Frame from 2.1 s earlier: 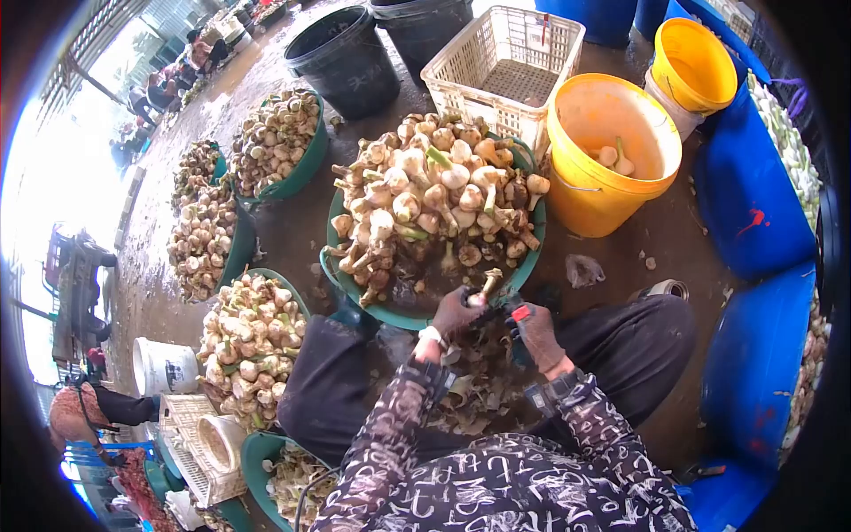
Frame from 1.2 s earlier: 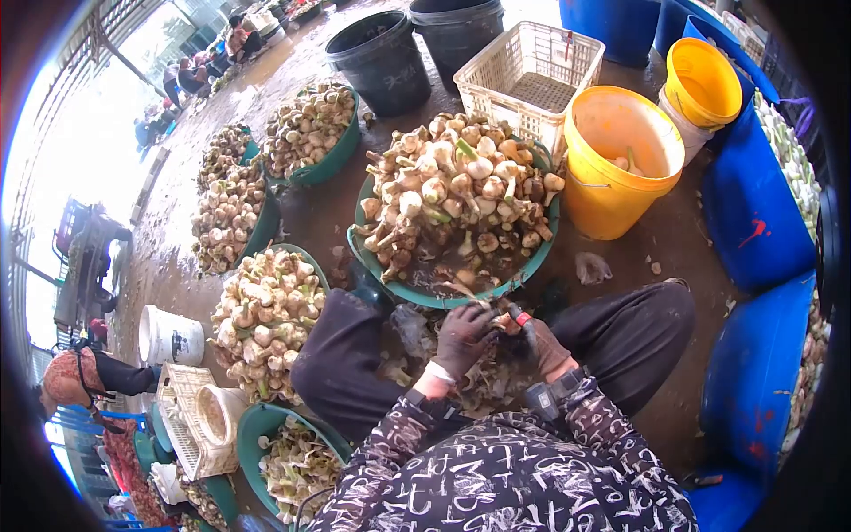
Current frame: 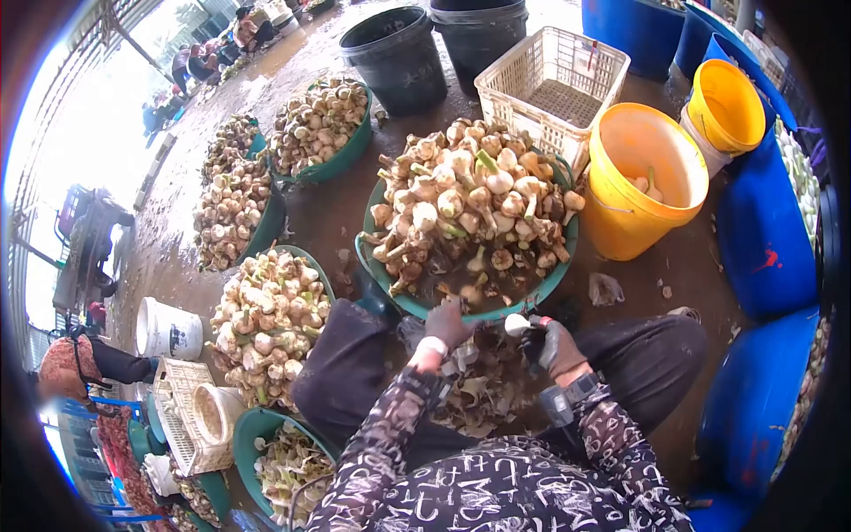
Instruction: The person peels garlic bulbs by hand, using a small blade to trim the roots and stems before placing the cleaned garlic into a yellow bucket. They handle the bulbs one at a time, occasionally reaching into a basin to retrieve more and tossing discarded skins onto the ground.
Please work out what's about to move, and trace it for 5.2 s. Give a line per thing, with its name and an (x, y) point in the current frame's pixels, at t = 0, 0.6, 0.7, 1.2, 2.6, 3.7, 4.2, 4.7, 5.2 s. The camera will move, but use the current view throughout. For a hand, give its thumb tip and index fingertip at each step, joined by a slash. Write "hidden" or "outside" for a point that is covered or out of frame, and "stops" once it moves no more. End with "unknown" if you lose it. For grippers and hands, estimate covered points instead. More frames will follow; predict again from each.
small blade with red band: (541, 322) (515, 321) (517, 331) (530, 340) (553, 327) (513, 349) (526, 341) (525, 364) (540, 331)
garlic bulb: hidden (499, 320) (495, 332) (509, 350) (524, 329) hidden hidden hidden hidden
garlic bulb with green stem: hidden hidden hidden hidden hidden (496, 357) (494, 348) (496, 362) (514, 337)
left hand: (476, 321)/(460, 300) (512, 328)/(498, 308) (506, 345)/(495, 318) (513, 361)/(507, 337) (469, 350)/(450, 343) (501, 365)/(491, 354) (509, 366)/(497, 334) (480, 350)/(488, 346) (473, 371)/(480, 364)
right hand: (536, 310)/(526, 313) (511, 312)/(517, 317) (508, 327)/(513, 332) (523, 328)/(505, 339) (545, 318)/(527, 320) (504, 342)/(503, 351) (498, 358)/(494, 358) (507, 364)/(495, 347) (533, 322)/(524, 326)

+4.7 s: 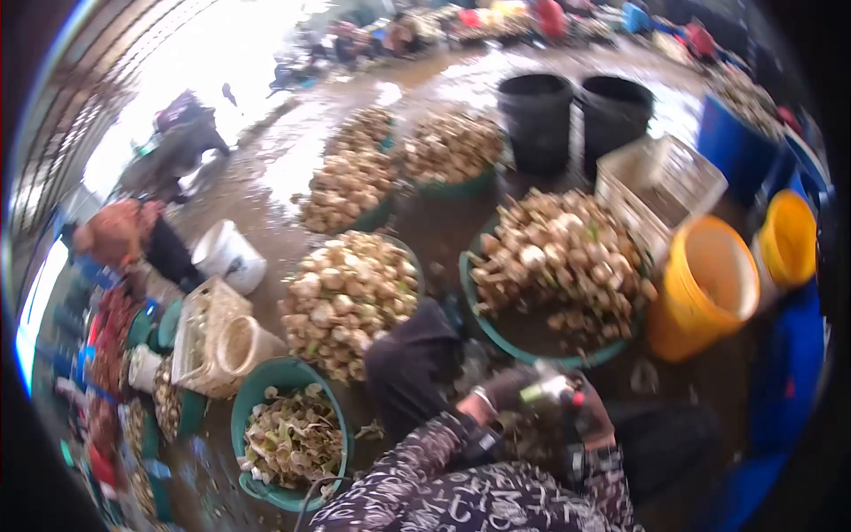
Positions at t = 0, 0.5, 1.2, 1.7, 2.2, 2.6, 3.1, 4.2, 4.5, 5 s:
small blade with red band: (576, 396) (591, 380) (593, 379) (586, 384) (576, 391) (572, 391) (597, 383) (603, 384) (579, 391) (597, 382)
garlic bulb with green stem: (552, 390) (573, 375) (576, 366) (572, 370) (575, 369) (572, 371) (580, 373) (582, 373) (560, 387) (576, 378)
left hand: (542, 376)/(548, 377) (536, 386)/(540, 385) (562, 374)/(557, 351) (535, 369)/(528, 358) (564, 369)/(560, 367) (557, 367)/(554, 360) (567, 371)/(559, 362) (531, 372)/(527, 369) (547, 357)/(536, 338) (564, 330)/(557, 324)
right hand: (563, 391)/(556, 376) (589, 370)/(580, 372) (593, 367)/(586, 372) (588, 372)/(584, 377) (576, 385)/(586, 375) (576, 382)/(584, 376) (597, 374)/(586, 375) (595, 377)/(584, 373) (576, 385)/(572, 386) (590, 374)/(578, 381)

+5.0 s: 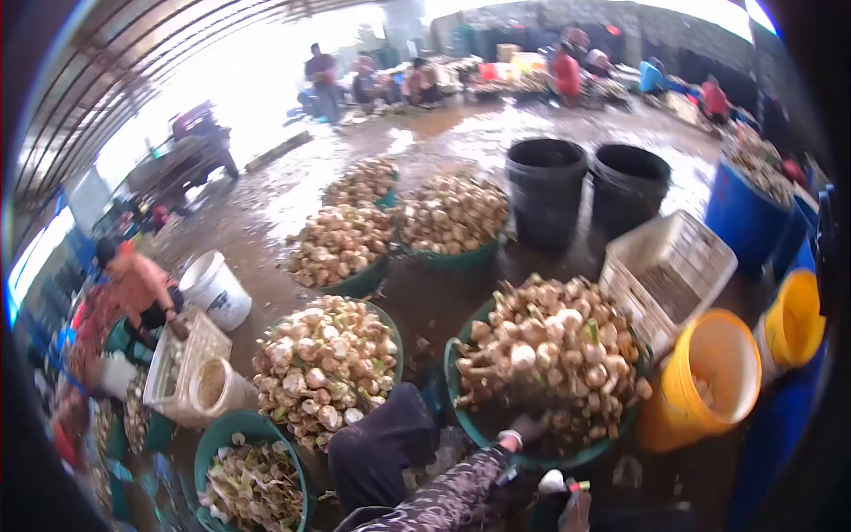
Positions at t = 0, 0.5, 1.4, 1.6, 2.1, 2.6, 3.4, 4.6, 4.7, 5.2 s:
small blade with red band: (574, 487) (659, 473) (553, 510) (552, 506) (539, 525) (555, 501) (685, 437) (544, 513) (548, 514) (553, 506)
garlic bulb with green stem: (552, 481) (652, 433) hidden hidden hidden hidden hidden hidden hidden hidden
garlic bulb: hidden (533, 473) (530, 501) (532, 503) (529, 501) (531, 499) (704, 318) hidden hidden hidden
left hand: (547, 427)/(541, 418) (538, 486)/(538, 465) (527, 519)/(537, 495) (533, 518)/(539, 489) (522, 501)/(526, 493) (509, 497)/(513, 498) (563, 424)/(550, 410) (526, 521)/(533, 499) (528, 522)/(535, 503) (529, 513)/(543, 493)
right hand: (568, 479)/(554, 484) (652, 458)/(640, 450) (548, 499)/(536, 497) (553, 495)/(532, 492) (530, 515)/(537, 495) (561, 488)/(550, 494) (685, 418)/(656, 410) (542, 505)/(540, 509) (545, 504)/(538, 510) (548, 500)/(531, 501)

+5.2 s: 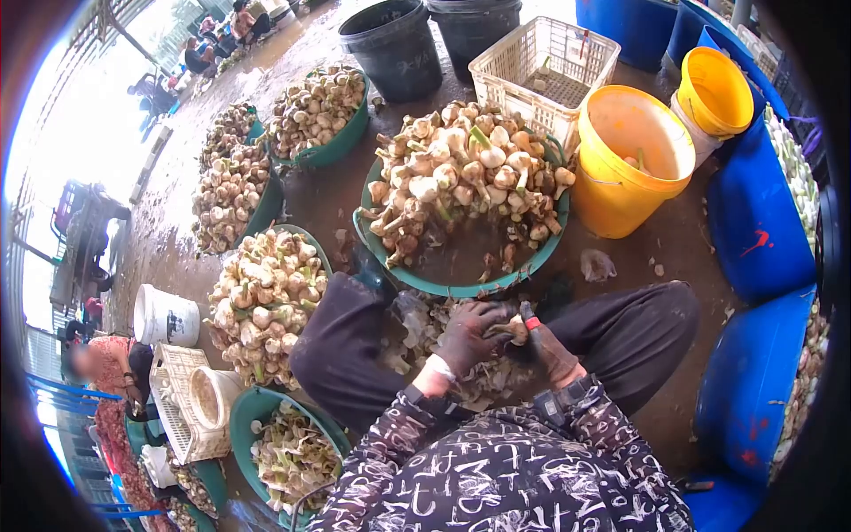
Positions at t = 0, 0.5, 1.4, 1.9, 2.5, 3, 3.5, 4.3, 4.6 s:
small blade with red band: (531, 319) (530, 316) (523, 321) (506, 353) (501, 353) (522, 320) (527, 306) (518, 316) (524, 317)
garlic bulb: (513, 330) (518, 332) (511, 338) (496, 335) (477, 331) (493, 324) (504, 308) hidden hidden
garlic bulb: hidden hidden hidden hidden hidden hidden hidden (497, 294) (499, 314)
left hand: (507, 335)/(507, 307) (505, 339)/(506, 322) (499, 347)/(500, 336) (490, 330)/(490, 332) (470, 327)/(475, 322) (463, 334)/(470, 333) (474, 289)/(455, 283) (507, 309)/(502, 292) (503, 321)/(494, 302)
right hand: (521, 315)/(506, 324) (522, 311)/(512, 326) (515, 322)/(505, 328) (489, 342)/(489, 329) (491, 347)/(484, 318) (516, 315)/(505, 319) (521, 298)/(509, 301) (508, 311)/(496, 312) (515, 306)/(509, 311)

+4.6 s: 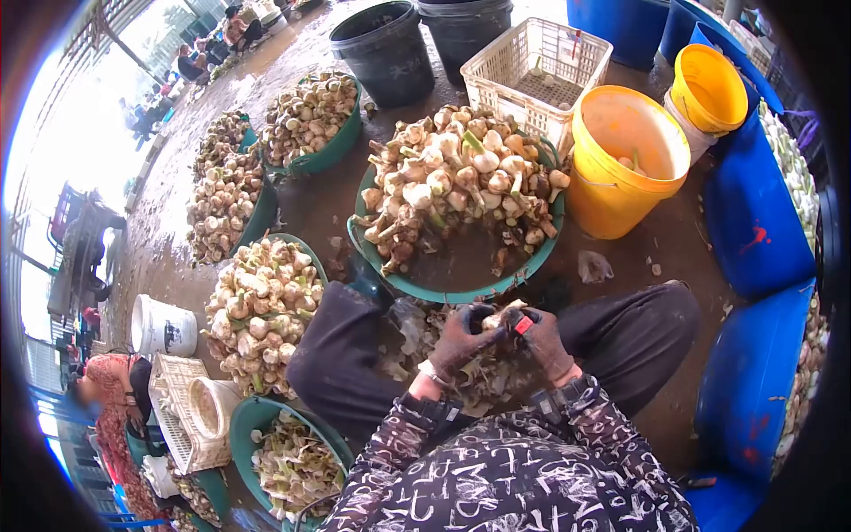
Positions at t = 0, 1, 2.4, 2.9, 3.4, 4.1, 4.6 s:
small blade with red band: (521, 323) (527, 328) (548, 303) (620, 214) (523, 301) (512, 336) (512, 338)
garlic bulb: (496, 321) (505, 324) (524, 306) (565, 86) hidden hidden hidden
garlic bulb: hidden hidden hidden hidden (494, 299) (488, 337) (488, 339)
left hand: (500, 328)/(490, 309) (510, 336)/(507, 318) (473, 384)/(467, 370) (500, 264)/(490, 260) (504, 316)/(491, 285) (496, 351)/(489, 319) (495, 356)/(491, 328)
right hand: (512, 312)/(506, 317) (516, 324)/(502, 332) (542, 293)/(534, 306) (606, 188)/(574, 186) (512, 291)/(498, 299) (501, 328)/(506, 329) (503, 331)/(504, 334)

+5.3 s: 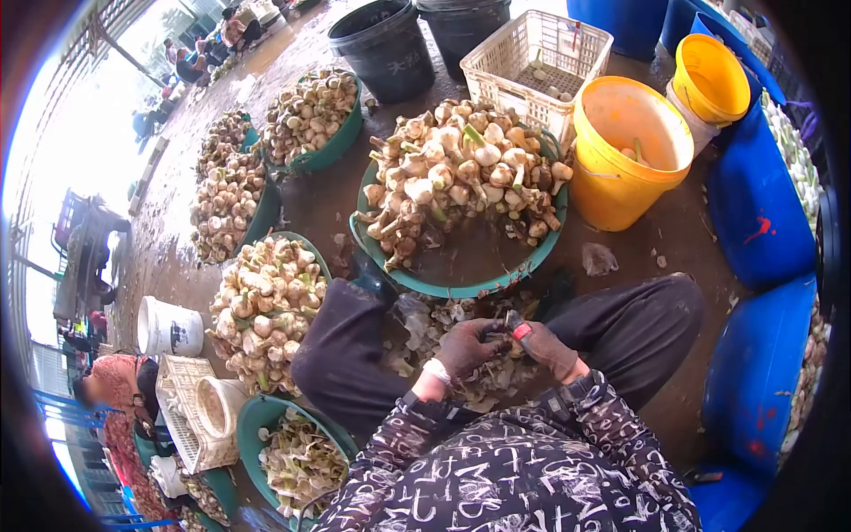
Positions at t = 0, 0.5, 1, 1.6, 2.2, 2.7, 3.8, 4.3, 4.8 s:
small blade with red band: (520, 329) (520, 356) (525, 326) (541, 304) (517, 287) (516, 312) (508, 343) (567, 283) (596, 235)
garlic bulb: (500, 338) (500, 334) (494, 332) (510, 312) (613, 137) stops
garlic bulb with long green stem: hidden hidden hidden hidden (441, 217) (491, 314) (482, 316) (545, 291) (674, 91)
left hand: (506, 343)/(505, 322) (488, 342)/(491, 321) (477, 319)/(482, 310) (473, 318)/(461, 310) (450, 215)/(440, 209) (505, 326)/(490, 297) (480, 320)/(483, 311) (461, 386)/(448, 376) (405, 251)/(394, 247)
right hand: (510, 333)/(510, 337) (505, 357)/(498, 321) (511, 317)/(509, 328) (529, 295)/(514, 299) (507, 273)/(496, 276) (507, 301)/(503, 312) (507, 335)/(493, 307) (554, 287)/(541, 283) (584, 216)/(558, 225)

